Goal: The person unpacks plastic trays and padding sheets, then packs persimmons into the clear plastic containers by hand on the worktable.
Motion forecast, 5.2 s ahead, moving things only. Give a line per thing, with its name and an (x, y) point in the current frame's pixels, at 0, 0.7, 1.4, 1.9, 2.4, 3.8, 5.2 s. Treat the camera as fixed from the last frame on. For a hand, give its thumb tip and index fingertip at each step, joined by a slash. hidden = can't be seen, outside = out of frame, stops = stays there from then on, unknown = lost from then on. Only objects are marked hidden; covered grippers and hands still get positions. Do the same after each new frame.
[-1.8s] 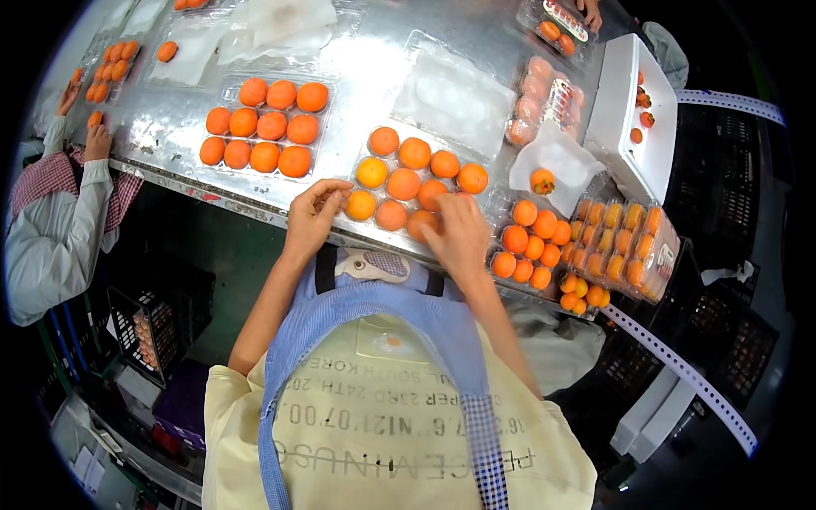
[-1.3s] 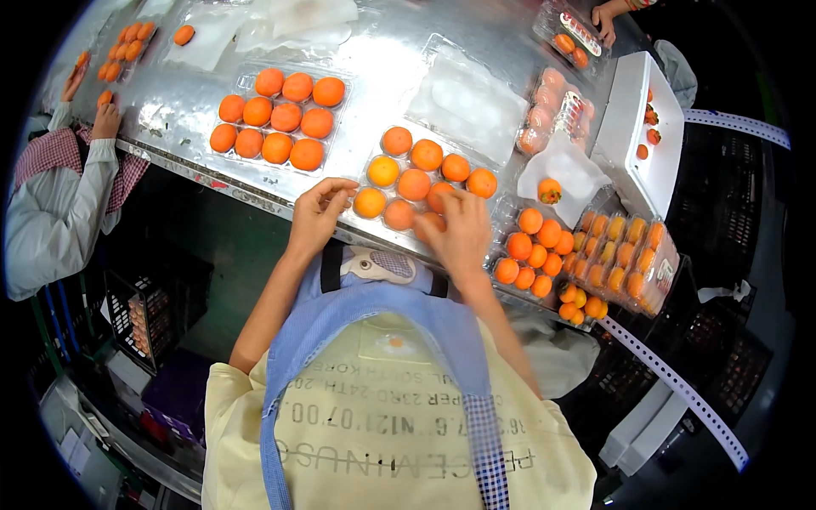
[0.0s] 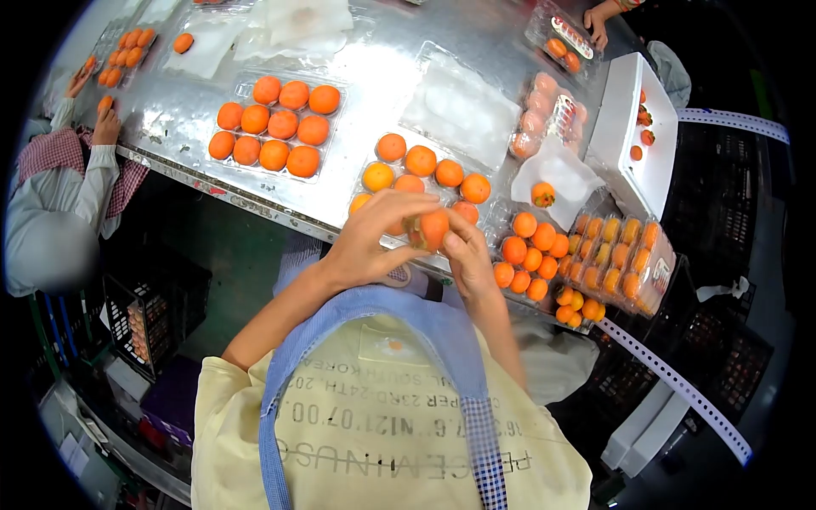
orange persimmon: (430, 228) (472, 206) hidden hidden hidden hidden hidden
orange persimmon: (408, 187) (408, 187) (408, 187) (405, 188) (405, 189) (408, 208) (415, 204)
left hand: (421, 250)/(434, 204) (400, 237)/(400, 176) (352, 192)/(353, 178) (354, 192)/(358, 181) (354, 193)/(359, 183) (413, 232)/(404, 187) (392, 206)/(397, 185)
right hand: (441, 236)/(427, 210) (491, 196)/(469, 186) (459, 172)/(464, 154) (410, 209)/(416, 176) (411, 204)/(414, 175) (424, 212)/(422, 187) (404, 227)/(421, 180)

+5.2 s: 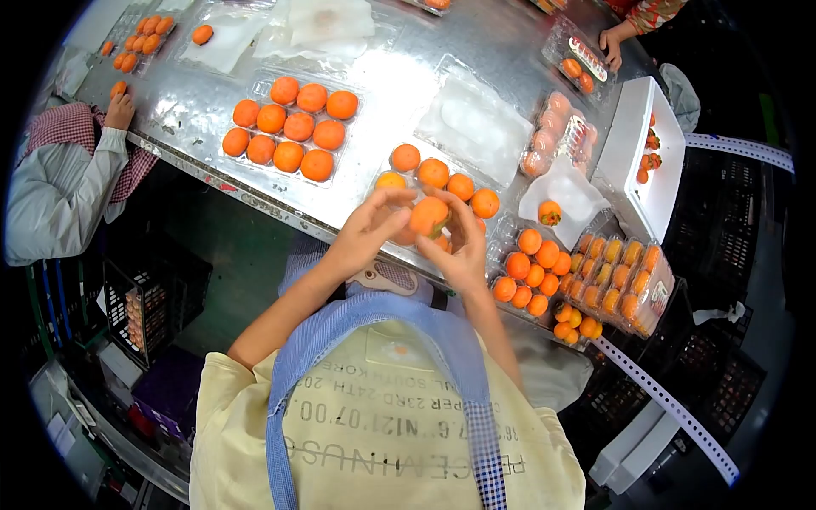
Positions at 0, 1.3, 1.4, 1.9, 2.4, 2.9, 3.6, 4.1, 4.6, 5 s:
orange persimmon: (428, 217) (355, 193) (343, 192) (335, 189) (394, 213) (433, 210) (507, 195) (677, 198) hidden hidden
left hand: (407, 218)/(412, 197) (345, 157)/(389, 184) (334, 154)/(378, 189) (323, 162)/(354, 193) (375, 196)/(401, 202) (417, 223)/(421, 198) (412, 198)/(419, 200) (409, 186)/(406, 218) (398, 202)/(407, 178) (249, 107)/(245, 98)
right hand: (417, 239)/(436, 194) (399, 213)/(415, 178) (359, 222)/(380, 178) (333, 215)/(356, 171) (384, 233)/(403, 192) (430, 231)/(442, 196) (492, 208)/(498, 183) (689, 210)/(662, 178) (501, 178)/(494, 167) (411, 140)/(408, 127)

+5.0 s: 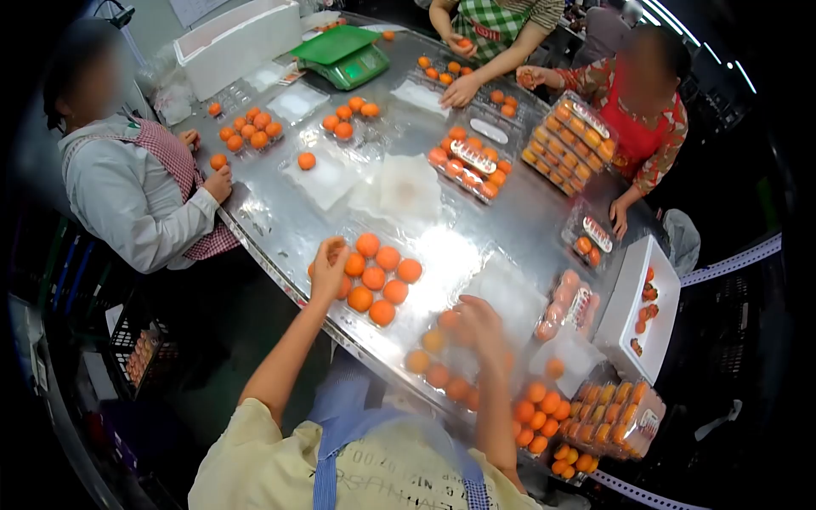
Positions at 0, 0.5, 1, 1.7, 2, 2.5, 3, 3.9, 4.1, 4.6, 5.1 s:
clear clamshell full of persimmons: (369, 274) (369, 274) (369, 274) (366, 276) (367, 276) (357, 266) (358, 266) (349, 245) (348, 225) (388, 133) (403, 111)
stained white padding sheet: (400, 191) (400, 191) (396, 198) (452, 238) (439, 208) (450, 209) (456, 231) stops
yellow-orange persimmon with green calyx: hidden hidden hidden (418, 194) (418, 194) (444, 203) (429, 216) stops
left hand: (344, 249)/(340, 239) (350, 206)/(350, 206) (361, 195)/(362, 200) (376, 200)/(369, 205) (375, 198)/(372, 204) (347, 189)/(354, 197) (342, 188)/(348, 196) (303, 173)/(311, 179) (291, 158)/(301, 164) (308, 108)/(323, 111) (335, 97)/(344, 103)
right hand: (463, 309)/(461, 299) (396, 210)/(417, 189) (409, 210)/(416, 191) (444, 271)/(456, 252) (418, 212)/(440, 194) (433, 204)/(439, 192) (425, 261)/(436, 257) (363, 270)/(368, 266) (370, 240)/(373, 238) (423, 123)/(417, 127) (433, 90)/(429, 94)

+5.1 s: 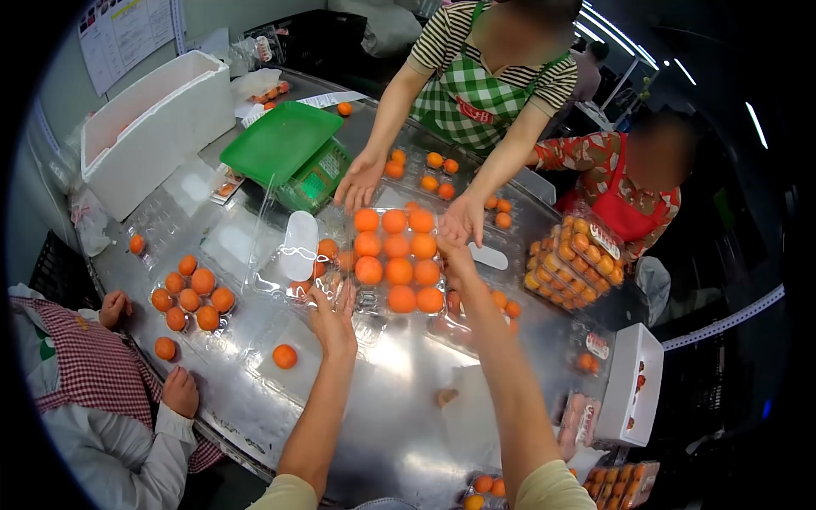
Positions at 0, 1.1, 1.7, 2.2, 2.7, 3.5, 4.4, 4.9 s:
clear clamshell full of persimmons: (393, 259) (424, 165) (446, 173) (464, 180) stops
stained white padding sheet: (469, 408) (469, 408) (469, 408) (476, 414) (446, 411) outside outside outside
left hand: (312, 285)/(322, 279) (402, 192)/(384, 191) (403, 424)/(398, 410) (458, 447)/(439, 434) (450, 428)/(439, 416) outside outside outside
right hand: (437, 236)/(430, 239) (441, 205)/(439, 194) (576, 450)/(576, 445) outside (558, 493)/(557, 491) outside outside outside

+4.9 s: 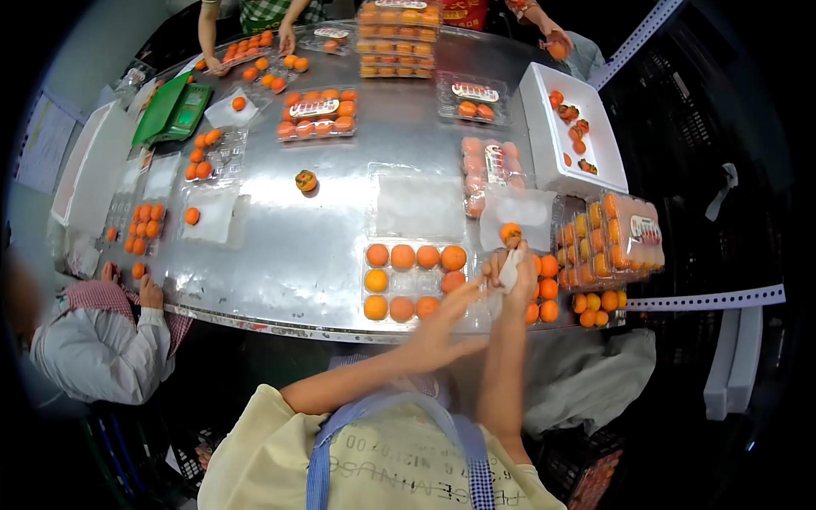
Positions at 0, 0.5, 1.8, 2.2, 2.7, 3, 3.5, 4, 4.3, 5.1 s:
stained white padding sheet: (510, 268) (462, 351) hidden (485, 274) (597, 371) (637, 405) (604, 416) hidden hidden hidden
large white woven sack: (589, 372) (589, 372) (589, 372) (589, 372) (589, 372) (589, 372) (613, 377) (606, 373) (601, 376) (614, 384)
left hand: (482, 337)/(487, 293) (475, 340)/(490, 314) (462, 364)/(477, 309) (493, 295)/(482, 252) (590, 364)/(590, 357) (599, 404)/(594, 394) (615, 401)/(609, 368) (602, 390)/(603, 378) (598, 398)/(597, 385) (623, 403)/(624, 395)
right hand: (528, 245)/(507, 250) (520, 296)/(499, 334) (511, 279)/(489, 299) (498, 313)/(488, 282) (592, 377)/(604, 367) (633, 406)/(635, 407) (594, 419)/(593, 412) (604, 409)/(598, 403) (587, 400)/(581, 397) (613, 389)/(610, 387)

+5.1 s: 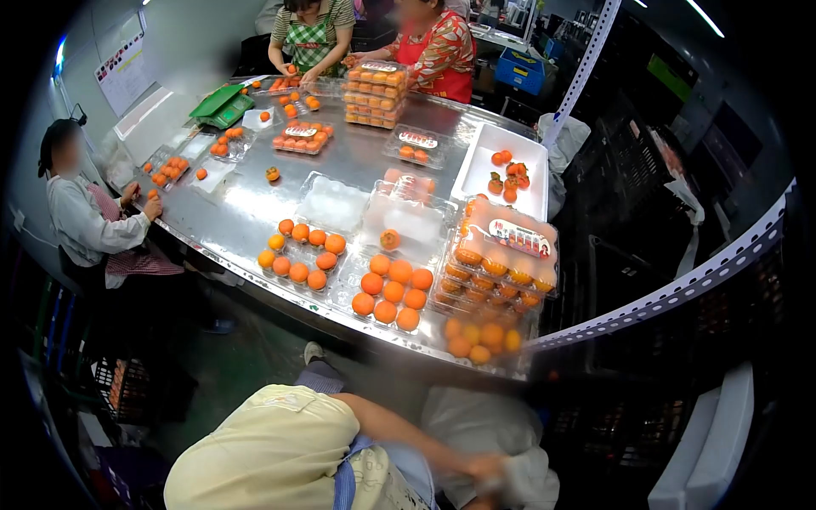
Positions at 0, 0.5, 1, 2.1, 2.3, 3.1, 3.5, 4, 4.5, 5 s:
yellow-orange persimmon with green calyx: (273, 175) (273, 175) (273, 175) (273, 175) (273, 175) (273, 175) (273, 175) (273, 175) (271, 174) (309, 185)
clean white padding sheet: (334, 204) (334, 204) (334, 204) (323, 191) (308, 233) (315, 191) (311, 188) (304, 171) (296, 164) (296, 164)
large white woven sack: (491, 446) (496, 438) (472, 425) (281, 165) (281, 165) (281, 165) (281, 165) (281, 165) hidden hidden
left hand: (500, 475)/(509, 469) (523, 451)/(523, 445) (316, 303)/(322, 301) (267, 236)/(270, 236) (267, 238)/(270, 233) (290, 189)/(291, 203) (289, 196)/(288, 207) (293, 197)/(296, 191) (291, 195)/(293, 192) (295, 201)/(298, 197)
right hand: (503, 462)/(501, 460) (500, 456)/(512, 457) (498, 430)/(510, 424) (312, 275)/(327, 271) (321, 277)/(332, 277) (333, 199)/(341, 187) (319, 202)/(317, 193) (310, 182)/(310, 174) (264, 180)/(264, 172) (297, 187)/(307, 174)

